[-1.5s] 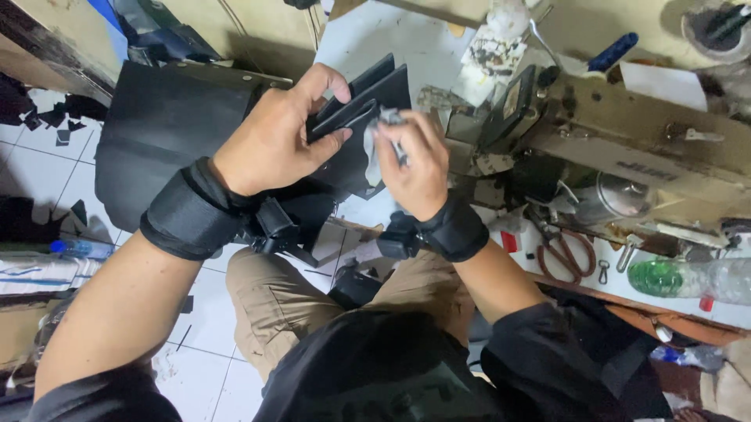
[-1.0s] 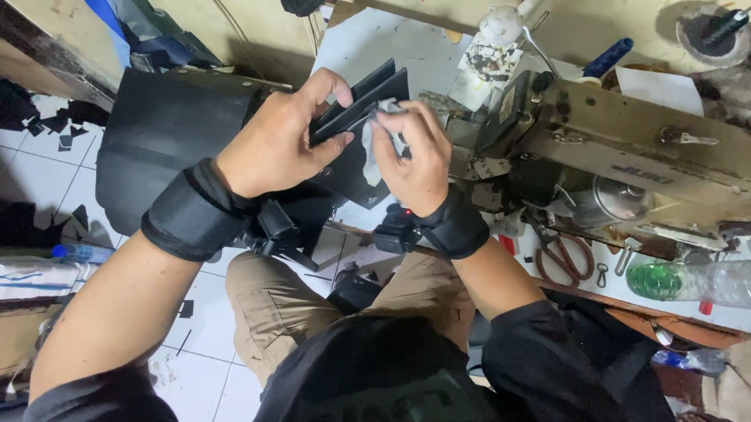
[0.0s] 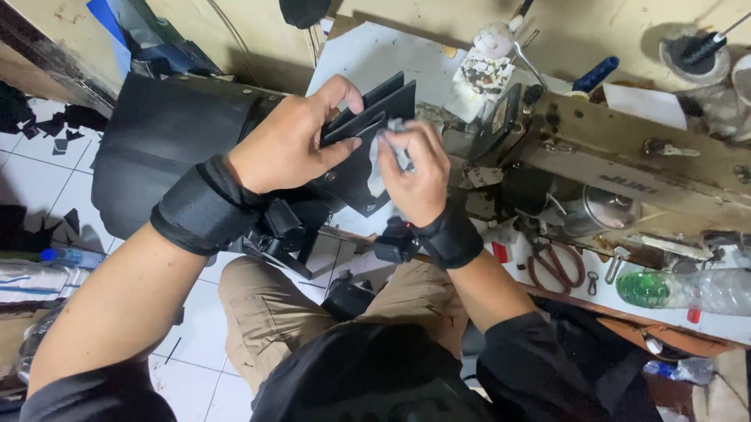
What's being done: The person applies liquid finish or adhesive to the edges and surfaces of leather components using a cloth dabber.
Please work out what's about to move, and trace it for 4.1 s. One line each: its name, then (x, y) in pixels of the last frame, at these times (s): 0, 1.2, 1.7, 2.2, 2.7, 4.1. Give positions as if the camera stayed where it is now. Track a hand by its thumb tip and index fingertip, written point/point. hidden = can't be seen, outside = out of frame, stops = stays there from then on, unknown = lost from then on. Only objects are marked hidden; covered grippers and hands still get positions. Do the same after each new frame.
light grey cloth dabber: (383, 152) (390, 156) (392, 146) (392, 166) (397, 175) (394, 205)
black leather folding wallet: (361, 143) (367, 147) (363, 152) (348, 136) hidden (320, 171)
left hand: (356, 146)/(353, 106) (358, 144)/(358, 104) (359, 144)/(364, 105) (348, 105)/(349, 64) unknown
right hand: (383, 143)/(393, 139) (386, 149)/(394, 143) (390, 137)/(398, 133) (389, 161)/(396, 157) (391, 168)/(397, 163) (387, 197)/(390, 194)

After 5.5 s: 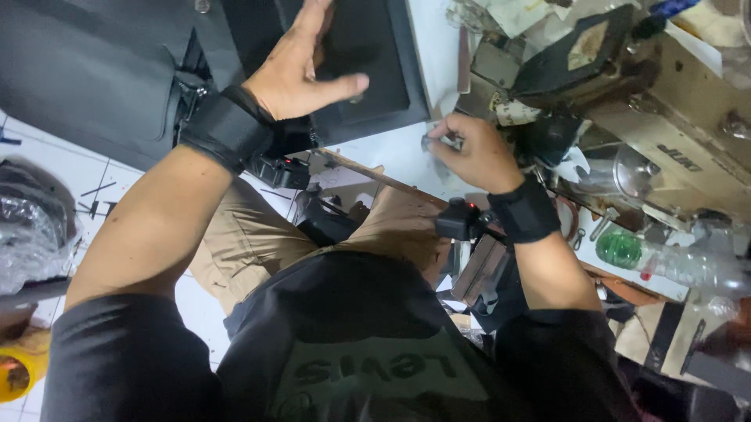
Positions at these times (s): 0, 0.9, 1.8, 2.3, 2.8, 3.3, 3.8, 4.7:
light grey cloth dabber: (439, 147) (381, 148) (400, 71) (345, 57) (354, 80) (374, 52) (348, 55) hidden
black leather folding wallet: (334, 64) (320, 67) (349, 49) (351, 54) (349, 52) (347, 54) (346, 54) (370, 63)
left hand: (355, 96)/outside (341, 77)/(364, 15) (331, 116)/(314, 21) (335, 117)/(314, 18) (338, 119)/(315, 18) (340, 118)/(315, 17) (339, 120)/(316, 18) (342, 110)/(322, 11)
right hand: (429, 145)/(433, 140) (385, 157)/(382, 149) (394, 58)/(396, 49) (343, 50)/(340, 43) (349, 63)/(347, 59) (363, 44)/(362, 42) (347, 50)/(347, 48) (372, 129)/(374, 127)

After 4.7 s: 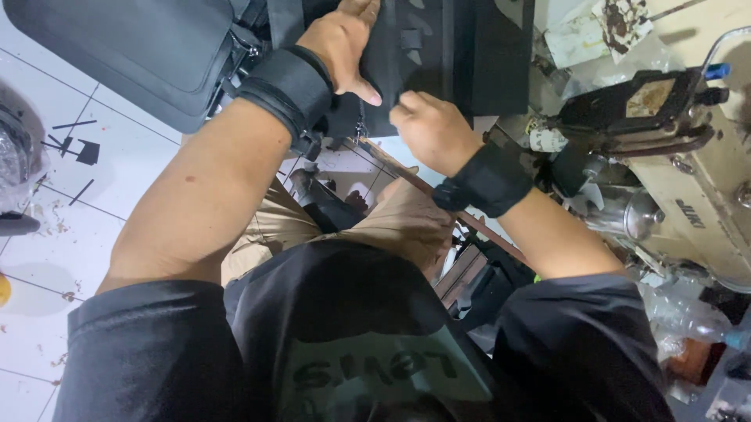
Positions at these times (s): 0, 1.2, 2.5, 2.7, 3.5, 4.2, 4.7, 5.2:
light grey cloth dabber: hidden (396, 103) outside outside (415, 90) (325, 67) (344, 29) (342, 25)
black leather folding wallet: (411, 59) (399, 42) (396, 39) (395, 38) (402, 23) stops
left hand: (370, 101)/outside (366, 107)/outside (370, 114)/outside (370, 113)/outside (325, 52)/outside (294, 58)/(282, 49) (294, 62)/(282, 47) (294, 66)/(283, 53)
right hand: (403, 128)/(406, 126) (400, 115)/(400, 111) outside outside (414, 87)/(414, 87) (351, 73)/(336, 75) (364, 32)/(352, 32) (356, 20)/(341, 21)

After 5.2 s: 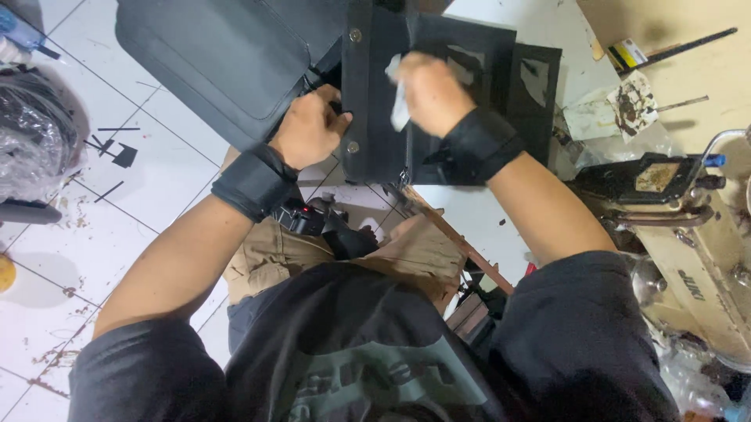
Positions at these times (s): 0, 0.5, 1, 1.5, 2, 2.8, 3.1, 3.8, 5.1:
light grey cloth dabber: (398, 94) (366, 26) (354, 69) (358, 85) (353, 71) (351, 132) (365, 184) (524, 113) (433, 241)
black leather folding wallet: (446, 103) (442, 103) (449, 105) (451, 114) (450, 118) (451, 117) (454, 103) (410, 93) (415, 123)
left hand: (347, 119)/(340, 105) (344, 125)/(339, 113) (346, 129)/(344, 110) (349, 137)/(349, 83) (354, 148)/(353, 88) (350, 149)/(353, 85) (350, 155)/(355, 80) (297, 92)/(298, 53) (312, 91)/(311, 65)
right hand: (411, 93)/(398, 91) (377, 18)/(358, 16) (369, 59)/(349, 61) (356, 78)/(348, 58) (362, 64)/(365, 63) (355, 117)/(358, 120) (369, 177)/(369, 175) (534, 105)/(540, 84) (438, 229)/(417, 223)

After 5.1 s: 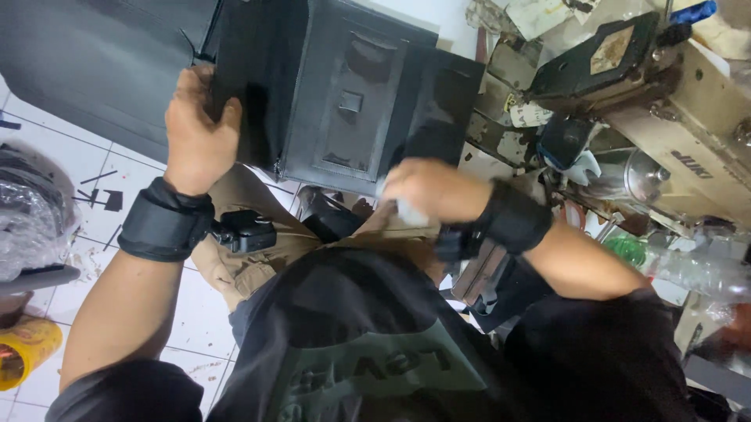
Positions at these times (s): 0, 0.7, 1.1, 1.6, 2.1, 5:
light grey cloth dabber: (405, 206) (405, 75) (374, 212) (384, 208) (499, 38) hidden
black leather folding wallet: (346, 96) (336, 104) (344, 110) (352, 102) (353, 91) (509, 286)
left hand: (231, 103)/(217, 78) (224, 104)/(208, 85) (221, 109)/(213, 92) (237, 111)/(230, 106) (253, 120)/(252, 119) unknown
right hand: (406, 193)/(384, 194) (412, 69)/(393, 61) (393, 221)/(373, 218) (419, 191)/(402, 196) (484, 99)/(483, 68) (520, 301)/(527, 297)

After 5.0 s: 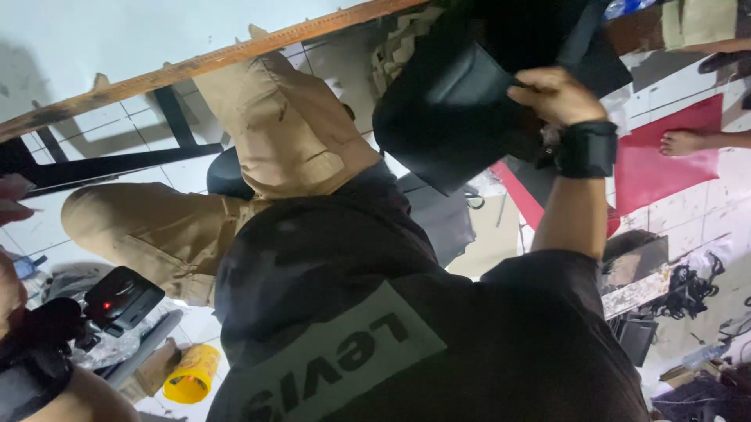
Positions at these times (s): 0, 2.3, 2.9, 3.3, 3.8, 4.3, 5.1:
right hand: (511, 93)/(518, 79) (433, 150)/(436, 143) (218, 157)/(209, 145) (105, 157)/(99, 152) (110, 137)/(112, 134) outside outside

